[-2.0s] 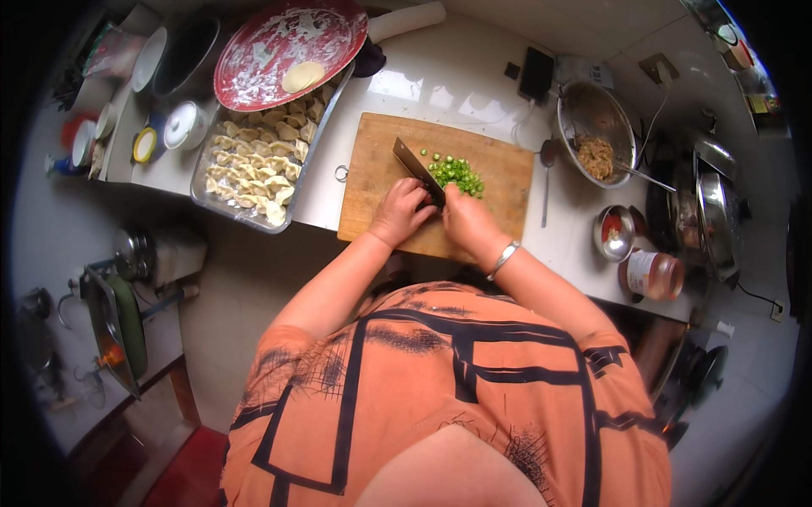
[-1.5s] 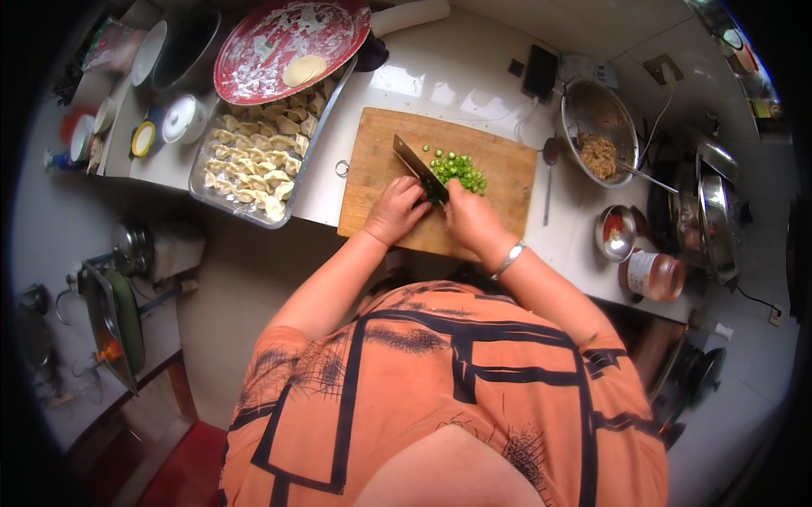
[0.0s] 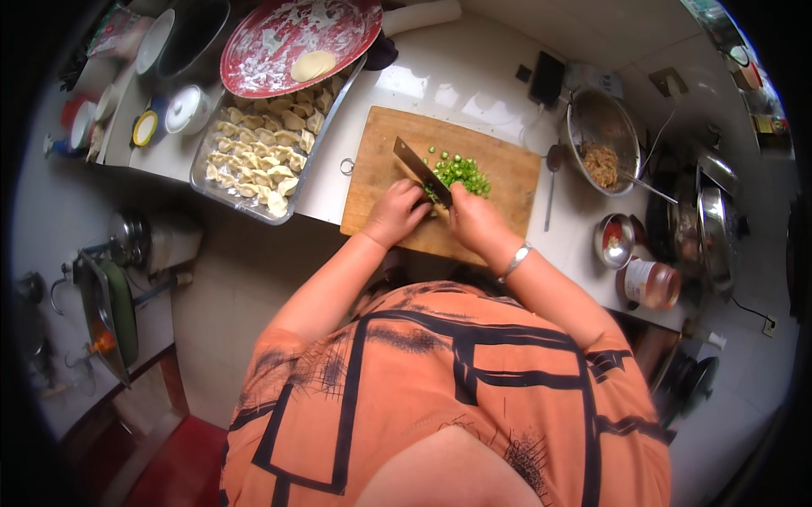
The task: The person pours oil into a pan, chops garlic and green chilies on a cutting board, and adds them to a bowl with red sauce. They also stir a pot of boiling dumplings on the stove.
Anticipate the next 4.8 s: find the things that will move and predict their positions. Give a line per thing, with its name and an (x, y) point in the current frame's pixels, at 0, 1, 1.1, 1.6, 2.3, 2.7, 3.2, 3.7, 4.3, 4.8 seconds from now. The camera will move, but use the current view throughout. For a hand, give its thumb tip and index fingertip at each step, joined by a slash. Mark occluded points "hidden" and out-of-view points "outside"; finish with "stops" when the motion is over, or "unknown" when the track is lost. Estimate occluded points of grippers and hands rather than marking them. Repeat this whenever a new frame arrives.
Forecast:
cleaver with dark handle: (424, 171) (459, 146) (458, 144) (450, 167) (456, 154) (538, 220) (523, 192) stops
stove control knob: hidden hidden hidden hidden hidden hidden (668, 425) (652, 441) (652, 438) hidden
left hand: (423, 205)/(421, 198) (428, 186)/(429, 178) (428, 167)/(429, 159) (413, 160)/(414, 158) (424, 140)/(439, 124) (433, 191)/(435, 148) (483, 256)/(502, 228) (559, 348)/(580, 339) (560, 352)/(578, 343) (506, 326)/(522, 311)
right hand: (455, 212)/(457, 203) (499, 168)/(500, 167) (501, 163)/(501, 161) (487, 182)/(487, 177) (481, 203)/(483, 193) (531, 254)/(521, 266) (561, 323)/(555, 316) (637, 425)/(643, 423) (638, 420)/(638, 424) (555, 357)/(555, 350)

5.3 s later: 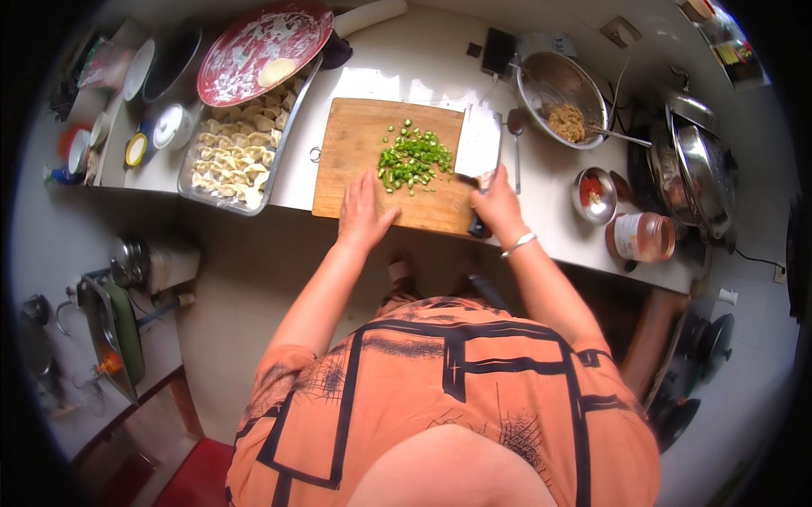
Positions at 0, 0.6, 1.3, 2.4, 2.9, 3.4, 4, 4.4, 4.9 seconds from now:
cleaver with dark handle: (480, 146) (425, 127) (399, 144) (402, 147) (392, 161) (387, 164) (401, 146) (407, 140) (415, 146)
left hand: (392, 208)/(371, 170) (368, 184)/(363, 165) stops
right hand: (475, 191)/(493, 171) (469, 169)/(471, 157) (447, 175)/(453, 166) (445, 174)/(451, 166) (437, 191)/(442, 183) (432, 196)/(439, 187) (443, 179)/(448, 168) (448, 173)/(454, 165) (458, 177)/(463, 168)

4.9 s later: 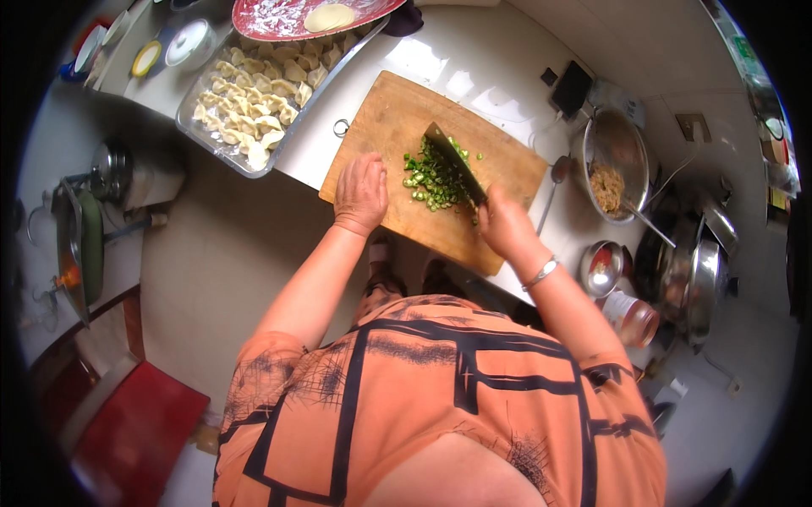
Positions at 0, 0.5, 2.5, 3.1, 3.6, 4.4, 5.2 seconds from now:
cleaver with dark handle: (455, 164) (469, 147) (420, 172) (444, 164) (460, 157) (452, 166) (421, 139)
left hand: (383, 174)/(382, 168) (382, 174)/(381, 168) (370, 168)/(368, 161) (377, 168)/(375, 164) (376, 168)/(375, 164) (383, 173)/(385, 166) (385, 148)/(386, 118)
right hand: (485, 208)/(493, 200) (496, 190)/(505, 184) (454, 216)/(463, 210) (475, 207)/(483, 200) (486, 200)/(493, 198) (479, 209)/(488, 205) (467, 159)/(473, 158)

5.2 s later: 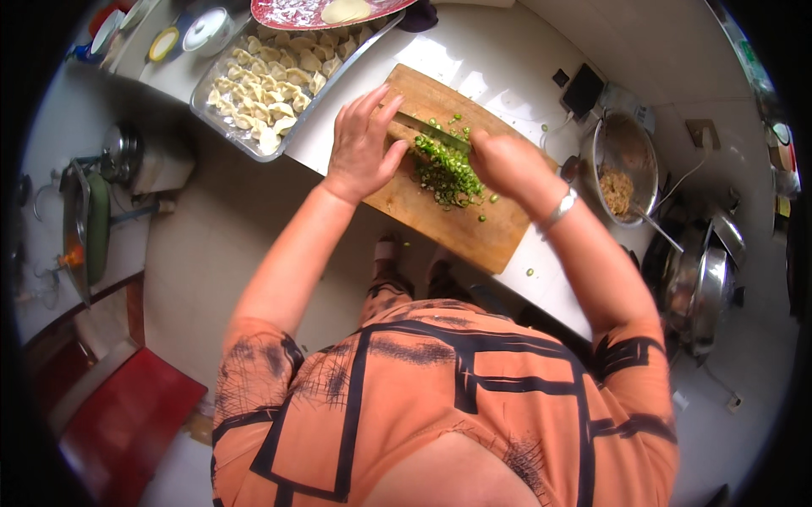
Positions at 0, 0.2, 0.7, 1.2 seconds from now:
cleaver with dark handle: (433, 132) (434, 135) (449, 146) (435, 158)
left hand: (396, 138)/(398, 108) (400, 131)/(407, 116) (412, 141)/(412, 137) (400, 154)/(398, 144)
right hand: (477, 153)/(483, 152) (473, 153)/(477, 142) (512, 166)/(506, 161) (500, 186)/(498, 181)

